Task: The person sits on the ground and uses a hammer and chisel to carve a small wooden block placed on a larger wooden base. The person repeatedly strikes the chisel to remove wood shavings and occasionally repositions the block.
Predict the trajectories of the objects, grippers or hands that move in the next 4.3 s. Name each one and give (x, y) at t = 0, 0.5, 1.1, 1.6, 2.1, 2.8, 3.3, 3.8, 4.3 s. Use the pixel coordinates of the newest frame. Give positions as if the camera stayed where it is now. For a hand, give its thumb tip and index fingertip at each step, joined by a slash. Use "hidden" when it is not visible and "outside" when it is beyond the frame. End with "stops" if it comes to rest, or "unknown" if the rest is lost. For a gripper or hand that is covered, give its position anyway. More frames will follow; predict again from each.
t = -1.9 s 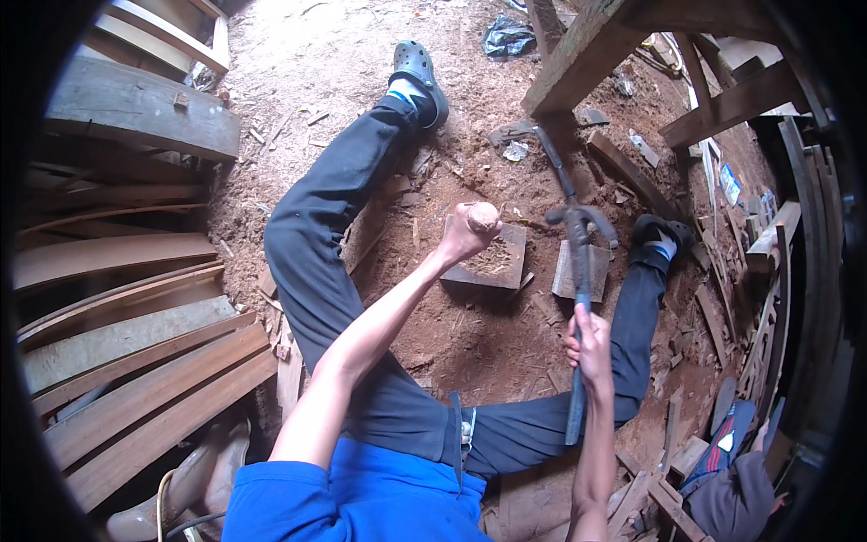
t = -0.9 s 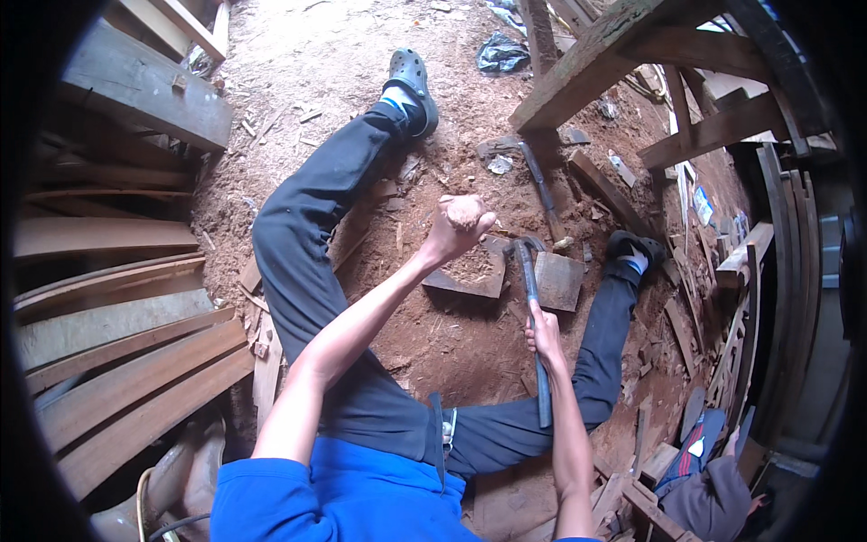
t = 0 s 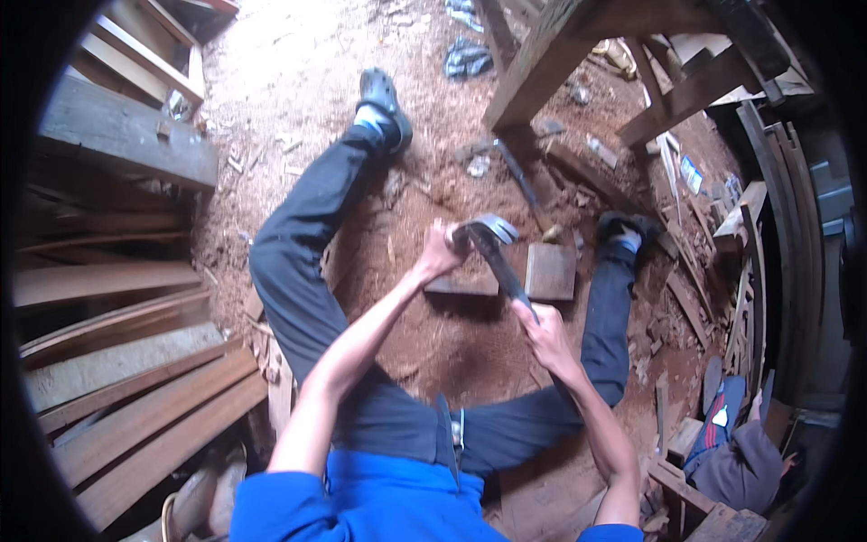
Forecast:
claw hammer: (515, 291) (529, 307) (613, 307) (550, 292) (532, 304) (532, 298) (524, 307) (611, 322) (522, 308)
wooden-handled chisel: (454, 240) (449, 244) (468, 245) (467, 239) (443, 235) (473, 241) (447, 238) (473, 249) (456, 236)
right hand: (519, 304)/(530, 334) (526, 283)/(522, 313) (596, 333)/(576, 349) (549, 302)/(545, 331) (534, 299)/(525, 323) (533, 306)/(527, 330) (525, 301)/(520, 324) (578, 337)/(558, 338) (515, 307)/(522, 328)

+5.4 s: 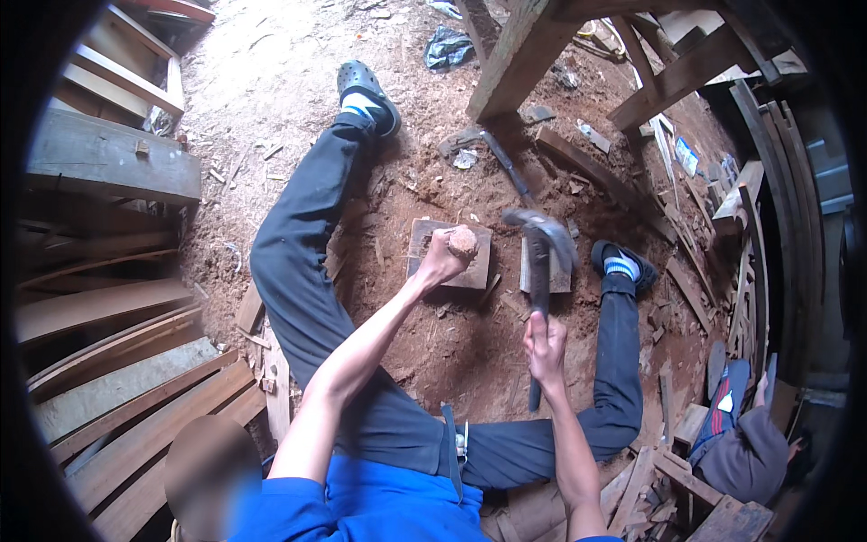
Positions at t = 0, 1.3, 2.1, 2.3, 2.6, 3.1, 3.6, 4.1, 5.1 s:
claw hammer: (539, 295) (526, 302) (533, 294) (585, 292) (515, 304) (511, 301) (554, 293) (499, 304) (599, 302)
wooden-handled chisel: (461, 244) (468, 244) (449, 234) (469, 244) (462, 247) (435, 227) (449, 242) stops
left hand: (477, 245)/(474, 241) (480, 244)/(479, 242) (468, 240)/(455, 245) (488, 246)/(476, 248) (486, 248)/(483, 247) (465, 220)/(454, 229) (466, 238)/(457, 248) (470, 243)/(464, 244) (463, 234)/(455, 242)
right hand: (537, 315)/(531, 340) (527, 313)/(518, 340) (535, 299)/(529, 325) (588, 326)/(563, 344) (514, 315)/(521, 337) (505, 292)/(509, 315) (557, 320)/(534, 332) (506, 319)/(509, 334) (586, 333)/(557, 343)

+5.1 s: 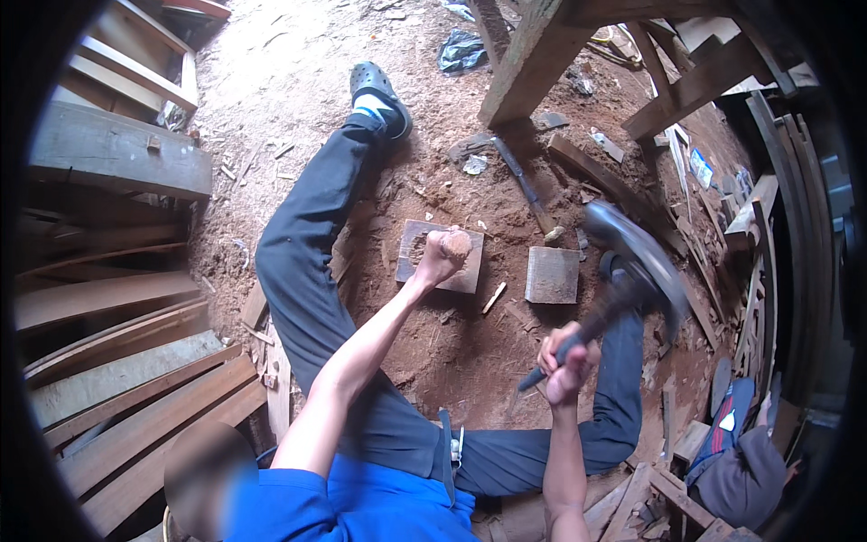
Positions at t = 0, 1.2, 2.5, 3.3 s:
claw hammer: (600, 318) (504, 312) (500, 315) (505, 308)
wooden-handled chisel: (457, 247) (449, 251) (438, 244) (448, 240)
right hand: (584, 350)/(555, 357) (501, 305)/(492, 323) (496, 304)/(496, 329) (501, 316)/(503, 341)

